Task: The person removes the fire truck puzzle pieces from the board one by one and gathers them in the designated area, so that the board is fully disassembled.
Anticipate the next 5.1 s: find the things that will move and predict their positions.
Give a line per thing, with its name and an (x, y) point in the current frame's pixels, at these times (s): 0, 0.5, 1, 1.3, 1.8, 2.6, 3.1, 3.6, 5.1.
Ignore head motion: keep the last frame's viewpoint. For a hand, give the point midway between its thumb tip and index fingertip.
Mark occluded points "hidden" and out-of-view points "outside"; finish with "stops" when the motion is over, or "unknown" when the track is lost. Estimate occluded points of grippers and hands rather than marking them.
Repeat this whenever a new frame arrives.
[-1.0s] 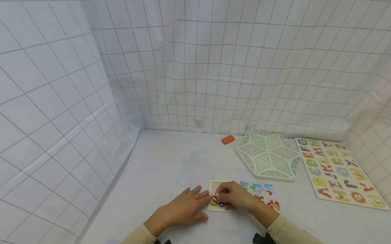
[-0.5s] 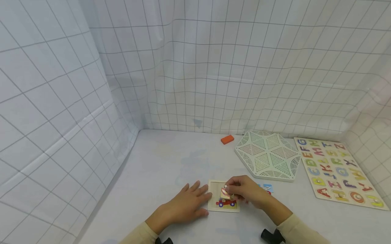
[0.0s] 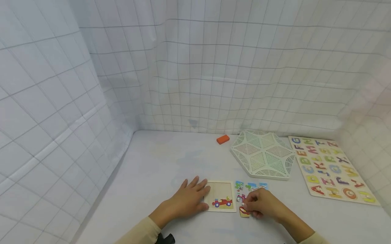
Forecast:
fire truck puzzle piece with blue wheel and red tabs: (218, 203) (218, 203) (218, 203) (217, 204) (217, 204) (225, 195) (258, 209) (259, 213) (259, 214)
right hand: (238, 207) (239, 208) (216, 194) (210, 199) (213, 202) (222, 192) (252, 204) (252, 208) (219, 201)

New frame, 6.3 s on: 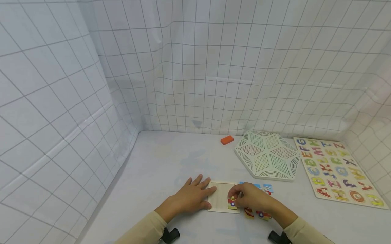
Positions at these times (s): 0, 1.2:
fire truck puzzle corner piece with blue wheel and yellow patch: (233, 202) (279, 216)
right hand: (224, 201) (271, 210)

